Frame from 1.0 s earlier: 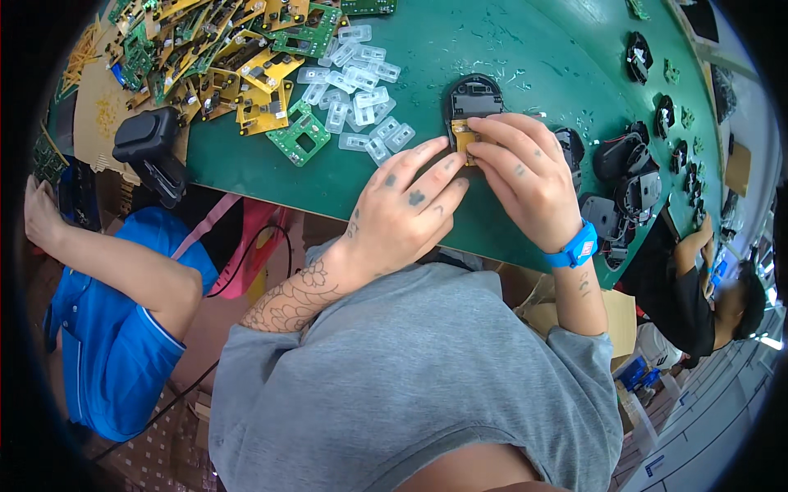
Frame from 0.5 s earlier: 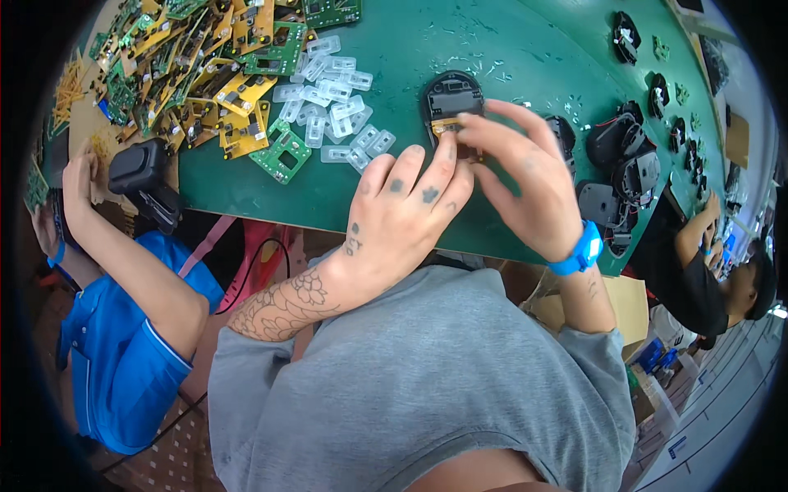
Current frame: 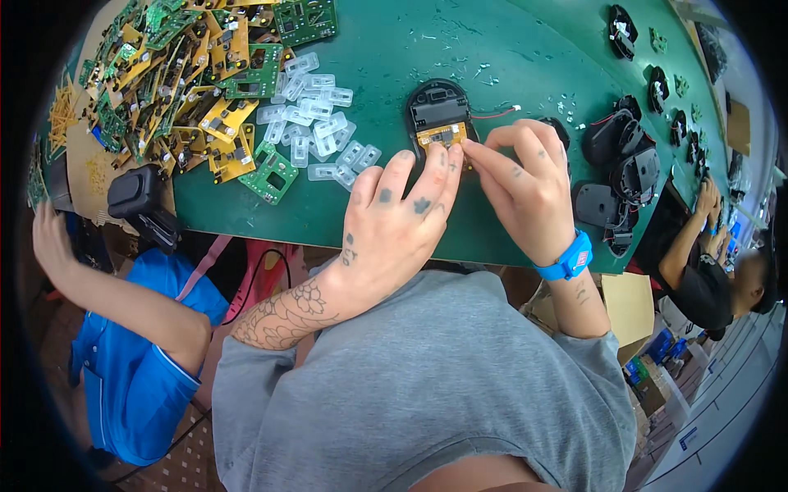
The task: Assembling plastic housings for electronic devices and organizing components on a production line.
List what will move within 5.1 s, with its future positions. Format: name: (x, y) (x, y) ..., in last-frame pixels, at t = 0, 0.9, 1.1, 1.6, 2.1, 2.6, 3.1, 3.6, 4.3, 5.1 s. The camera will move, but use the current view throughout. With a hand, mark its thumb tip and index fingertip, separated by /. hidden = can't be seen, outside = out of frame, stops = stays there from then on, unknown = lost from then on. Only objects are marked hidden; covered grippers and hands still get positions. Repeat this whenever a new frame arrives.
black mouse housing with wire: (441, 119) (446, 123) (441, 122) (446, 125) (447, 125) (442, 124) (439, 130) stops
yellow circuit board: (443, 140) (454, 149) (444, 144) (446, 142) (451, 138) (442, 141) (435, 144) (437, 147) (426, 146) (423, 143)
left hand: (434, 197)/(455, 154) (400, 200)/(448, 139) (409, 199)/(449, 145) (443, 190)/(458, 144) (452, 185)/(465, 147) (444, 187)/(455, 146) (442, 185)/(449, 158) (438, 185)/(446, 166) (420, 183)/(425, 178) (428, 190)/(438, 163)
right hand: (482, 167)/(470, 147) (490, 158)/(478, 137) (471, 165)/(463, 146) (477, 161)/(464, 148) (532, 107)/(519, 95) (504, 163)/(499, 152) (491, 155)/(467, 131) (493, 154)/(479, 146) (477, 157)/(460, 144) (474, 153)/(463, 147)

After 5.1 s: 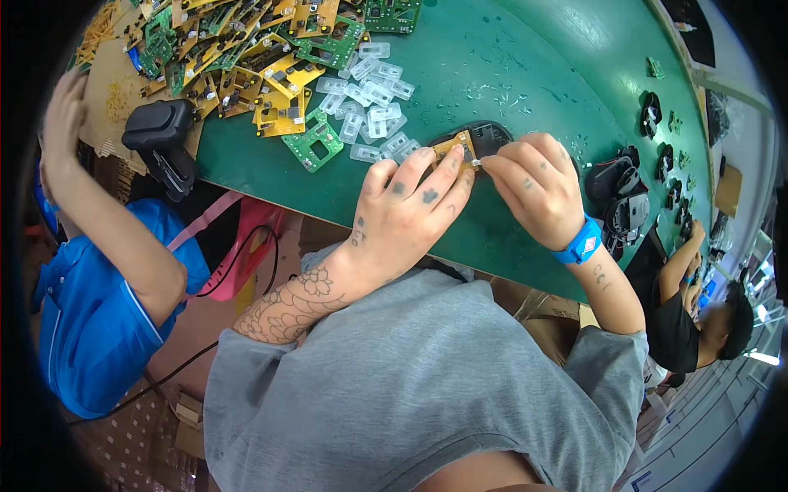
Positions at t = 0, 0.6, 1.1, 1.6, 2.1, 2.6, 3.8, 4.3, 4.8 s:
black mouse housing with wire: (470, 145) (468, 143) (511, 127) (622, 39) (660, 63) stops
yellow circuit board: (454, 151) (449, 151) (524, 146) (614, 93) (659, 68) stops
black mouse housing with wire: (565, 212) (565, 212) (565, 212) (565, 212) (565, 212) (541, 178) (538, 167) (533, 164) (534, 159)
clear plastic lens piece: hidden hidden hidden hidden hidden hidden (468, 123) (511, 161) hidden
left hand: (449, 195)/(464, 172) (448, 195)/(464, 170) (469, 159)/(491, 140) (548, 32)/(559, 24) outside (386, 107)/(390, 81) (455, 128)/(460, 120) (497, 161)/(498, 157) (489, 149)/(493, 142)
right hand: (497, 169)/(490, 161) (485, 179)/(470, 160) (616, 199)/(624, 191) (554, 244)/(563, 240) (521, 220)/(539, 208) (531, 179)/(531, 172) (506, 193)/(529, 159) (496, 193)/(525, 157) (495, 191)/(520, 155)

